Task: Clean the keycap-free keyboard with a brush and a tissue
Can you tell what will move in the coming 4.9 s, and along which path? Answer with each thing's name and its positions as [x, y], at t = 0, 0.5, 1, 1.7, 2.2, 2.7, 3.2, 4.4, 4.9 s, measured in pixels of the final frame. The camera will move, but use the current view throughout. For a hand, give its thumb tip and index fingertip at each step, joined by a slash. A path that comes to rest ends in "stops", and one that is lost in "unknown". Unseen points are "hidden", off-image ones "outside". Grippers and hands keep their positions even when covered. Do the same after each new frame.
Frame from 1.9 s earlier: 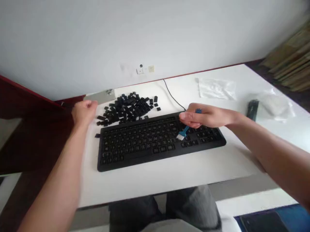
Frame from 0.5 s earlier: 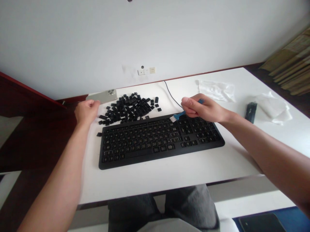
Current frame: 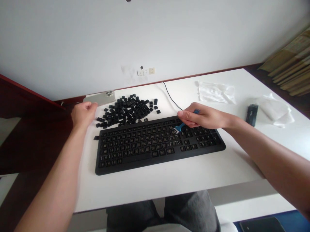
small blue brush: [185, 122] [188, 120] [183, 133] [178, 135] [191, 124] [195, 137] [187, 131] [195, 114] [200, 109]
right hand: [181, 113]/[197, 123] [181, 113]/[198, 121] [178, 132]/[195, 135] [177, 136]/[188, 143] [186, 116]/[201, 129] [192, 140]/[207, 143] [185, 133]/[199, 136] [189, 112]/[205, 119] [189, 102]/[205, 113]

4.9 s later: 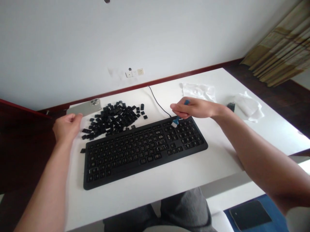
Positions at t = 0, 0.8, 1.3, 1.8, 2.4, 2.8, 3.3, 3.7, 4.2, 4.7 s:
small blue brush: [180, 115] [183, 116] [206, 111] [209, 133] [218, 121] [208, 130] stops
black keyboard without keycaps: [146, 148] [146, 148] [146, 148] [146, 148] [146, 148] [146, 148] [150, 147] [144, 140] [160, 59] [150, 74]
left hand: [81, 116]/[77, 124] [81, 116]/[78, 124] [81, 116]/[78, 123] [81, 117]/[78, 122] [78, 115]/[76, 124] [43, 140]/[55, 145] [90, 176]/[91, 169] [46, 169]/[58, 153] [143, 134]/[149, 134] [146, 136]/[151, 137]
right hand: [168, 109]/[186, 117] [174, 109]/[192, 116] [188, 107]/[208, 114] [205, 127]/[214, 140] [209, 119]/[210, 125] [225, 130]/[210, 120] [183, 120]/[184, 113] [192, 106]/[189, 120] [173, 63]/[178, 65] [162, 76]/[167, 73]

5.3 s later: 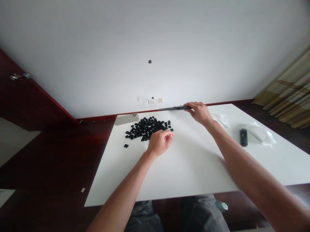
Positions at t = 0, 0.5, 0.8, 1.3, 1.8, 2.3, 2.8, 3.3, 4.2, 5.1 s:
black keyboard without keycaps: [178, 108] [180, 104] [179, 109] [181, 104] [183, 102] [184, 100] [182, 102] [186, 115] [172, 160] [176, 157]
left hand: [171, 136]/[175, 137] [166, 132]/[169, 133] [165, 132]/[168, 133] [163, 131]/[166, 132] [164, 132]/[167, 134] [165, 133]/[168, 134] [163, 131]/[165, 132] [134, 119]/[134, 116] [138, 181]/[119, 158] [145, 178]/[125, 156]
right hand: [186, 109]/[184, 107] [189, 108]/[187, 105] [188, 111]/[184, 108] [190, 108]/[187, 103] [192, 105]/[192, 100] [194, 104]/[196, 99] [194, 104]/[195, 100] [218, 111]/[216, 114] [199, 136]/[199, 130] [196, 157]/[191, 155]

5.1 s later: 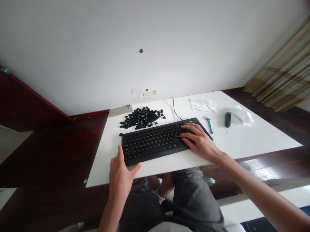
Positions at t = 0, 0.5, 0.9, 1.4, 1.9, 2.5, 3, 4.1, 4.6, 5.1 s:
white tissue: [203, 105] [203, 105] [203, 105] [152, 133] [160, 133] [175, 130] [134, 145] [177, 132] [151, 138] [150, 139]
left hand: [139, 161]/[119, 144] [144, 159]/[125, 141] [117, 131]/[111, 124] [99, 115]/[100, 113] [105, 116]/[106, 114] [109, 115]/[110, 113] stops
right hand: [184, 139]/[180, 137] [185, 138]/[181, 136] [199, 102]/[199, 101] [153, 141]/[148, 135] [151, 155]/[153, 134] [169, 148]/[169, 132] [131, 173]/[130, 154] [183, 136]/[181, 134] [157, 140]/[156, 143] [157, 138]/[159, 140]

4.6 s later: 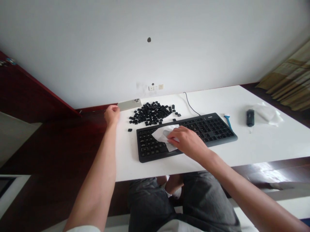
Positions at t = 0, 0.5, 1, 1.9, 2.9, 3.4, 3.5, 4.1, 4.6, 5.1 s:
white tissue: [167, 136] [165, 136] [190, 121] [187, 124] [187, 124] [187, 124] [187, 124] [184, 126] [184, 131] [219, 130]
right hand: [171, 138]/[170, 140] [171, 136]/[172, 138] [194, 114]/[190, 111] [173, 136]/[170, 138] [188, 128]/[187, 130] unknown

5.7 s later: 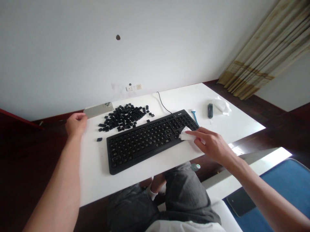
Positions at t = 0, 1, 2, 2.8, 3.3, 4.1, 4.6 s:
white tissue: [187, 135] [215, 115] hidden [205, 137] [205, 137] [193, 124] [179, 120]
right hand: [196, 137]/[185, 132] [221, 113]/[215, 106] [195, 125]/[194, 127] [204, 128]/[195, 123] [201, 126]/[196, 121] [197, 126]/[194, 129] [195, 113]/[194, 112]

